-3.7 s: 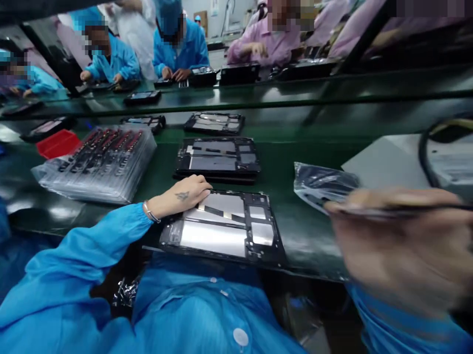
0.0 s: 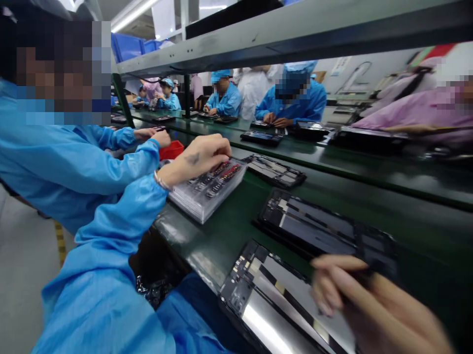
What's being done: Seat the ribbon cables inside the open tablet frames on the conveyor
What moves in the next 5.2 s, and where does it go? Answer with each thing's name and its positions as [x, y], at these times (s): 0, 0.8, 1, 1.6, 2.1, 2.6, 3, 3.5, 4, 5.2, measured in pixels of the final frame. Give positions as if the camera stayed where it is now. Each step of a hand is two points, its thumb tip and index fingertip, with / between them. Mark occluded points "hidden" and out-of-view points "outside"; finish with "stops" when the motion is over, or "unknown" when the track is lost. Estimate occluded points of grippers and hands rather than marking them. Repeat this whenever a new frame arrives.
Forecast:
black tweezers: hidden [337, 264] [335, 271] [297, 308] [300, 292] [300, 291] [296, 293] [283, 288] [321, 270] [332, 295]
thin black ribbon cable: hidden [302, 237] [300, 242] [263, 280] [267, 273] [268, 274] [265, 277] [254, 272] [286, 259] [268, 297]
left hand: [226, 160]/[227, 162] [298, 295]/[302, 286] [295, 253]/[291, 252] [225, 257]/[220, 264] [148, 270]/[148, 264] [144, 265]/[144, 261] [151, 267]/[149, 262] [155, 244]/[156, 245] [291, 271]/[276, 283] [225, 232]/[226, 235]

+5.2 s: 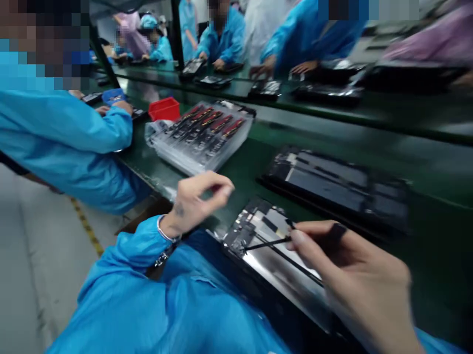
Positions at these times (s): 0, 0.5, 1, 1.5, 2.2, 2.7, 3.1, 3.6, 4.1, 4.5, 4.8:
black tweezers: [334, 235] [327, 233] [322, 230] [373, 221] [404, 243] [391, 271] [383, 273] [377, 269] [377, 269] [395, 269] [386, 273]
thin black ribbon cable: [268, 243] [266, 244] [265, 244] [312, 206] [327, 216] [325, 239] [324, 241] [323, 243] [323, 243] [331, 244] [329, 244]
left hand: [224, 188]/[226, 192] [162, 201]/[167, 198] [166, 209]/[172, 206] [300, 205]/[273, 211] [302, 214]/[308, 215] [284, 213]/[283, 214] [291, 228]/[302, 225] [291, 233]/[304, 233] [287, 231]/[297, 232] [288, 231]/[313, 231] [285, 229]/[311, 233]

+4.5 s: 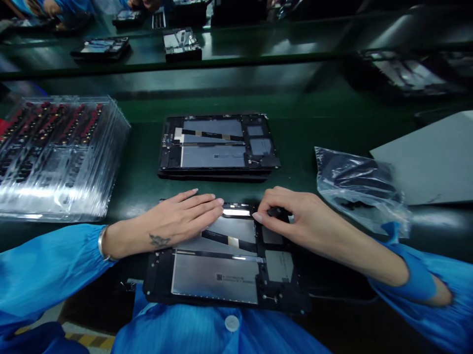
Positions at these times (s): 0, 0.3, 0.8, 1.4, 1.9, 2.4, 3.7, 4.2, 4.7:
open black tablet frame: [224, 256] [224, 256] [224, 256] [224, 256] [224, 256] [218, 248] hidden [255, 227] [258, 223]
black tweezers: [276, 212] [274, 217] [269, 217] [265, 216] [442, 306] outside hidden [357, 256] [357, 258]
left hand: [204, 226]/[222, 211] [201, 225]/[221, 213] [201, 226]/[222, 214] [208, 225]/[227, 215] [224, 218]/[243, 210] [222, 197]/[222, 200] [195, 272]/[172, 251] [192, 194]/[180, 221] [194, 193]/[182, 217]
right hand: [257, 212]/[262, 221] [258, 214]/[260, 223] [257, 216]/[260, 223] [258, 215]/[260, 222] [331, 250]/[287, 239] outside/[191, 305] unknown

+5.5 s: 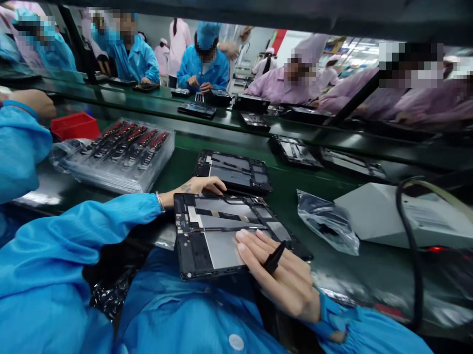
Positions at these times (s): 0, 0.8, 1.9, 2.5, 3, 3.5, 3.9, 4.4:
open black tablet frame: [229, 234] [229, 231] hidden [246, 127] stops
open black tablet frame: [294, 151] [294, 151] [294, 151] hidden hidden hidden [217, 226] [229, 253]
black tweezers: [274, 258] [253, 260] hidden hidden [381, 227] [393, 238] [377, 237] [367, 236]
left hand: [216, 201]/[219, 191] [194, 210]/[188, 190] unknown
right hand: [255, 265]/[238, 246] [246, 270]/[223, 255] unknown

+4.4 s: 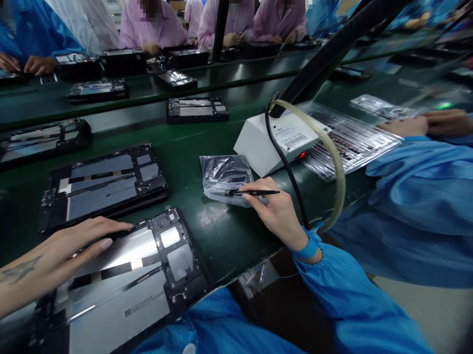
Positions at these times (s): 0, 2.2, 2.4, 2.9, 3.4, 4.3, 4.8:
black tweezers: [254, 193] [223, 267] [122, 232] [134, 237] stops
left hand: [108, 235]/[129, 225] [107, 250]/[118, 238] [110, 262]/[124, 247] [104, 271]/[124, 258] stops
right hand: [244, 193]/[242, 192] [172, 269]/[173, 243] [107, 243]/[118, 237] [121, 246]/[127, 246] stops

